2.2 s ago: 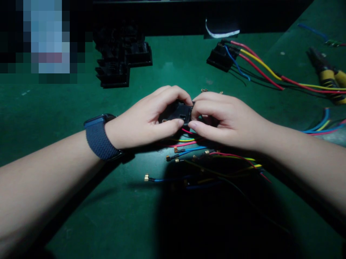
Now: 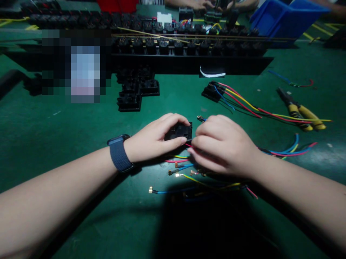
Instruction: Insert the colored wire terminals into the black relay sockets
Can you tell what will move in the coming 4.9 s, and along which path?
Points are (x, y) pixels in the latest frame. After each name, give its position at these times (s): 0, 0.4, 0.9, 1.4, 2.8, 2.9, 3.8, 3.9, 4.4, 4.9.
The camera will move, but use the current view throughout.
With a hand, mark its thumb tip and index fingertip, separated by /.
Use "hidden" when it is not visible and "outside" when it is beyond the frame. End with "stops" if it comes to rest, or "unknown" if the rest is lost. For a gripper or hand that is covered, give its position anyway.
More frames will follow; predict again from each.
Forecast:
red, blue and yellow-green wire bundle: (189, 147) (186, 153) (195, 136) (195, 129) (200, 136) (196, 136) stops
right hand: (190, 151)/(193, 148) (187, 157)/(192, 157) (199, 140)/(200, 143) (205, 132)/(192, 124) (202, 136)/(201, 136) (199, 136)/(199, 137) (202, 137)/(208, 146) (201, 137)/(209, 146) (199, 137)/(206, 145) (198, 137)/(202, 144)

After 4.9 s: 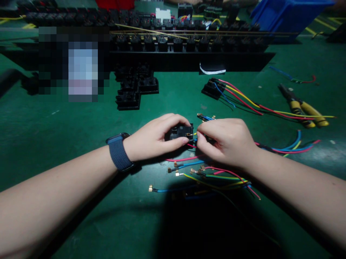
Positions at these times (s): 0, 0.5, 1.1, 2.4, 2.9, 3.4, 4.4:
red, blue and yellow-green wire bundle: (195, 136) (194, 137) (194, 138) (188, 138) stops
left hand: (190, 142)/(191, 129) (190, 142)/(190, 129) (190, 141)/(190, 130) (184, 136)/(187, 120) (183, 137)/(189, 121) (185, 140)/(191, 120) (184, 140)/(192, 122)
right hand: (198, 135)/(203, 142) (197, 137)/(205, 143) (197, 138)/(204, 144) (193, 139)/(194, 142) (192, 141)/(194, 144) (192, 140)/(198, 148) (193, 141)/(199, 147)

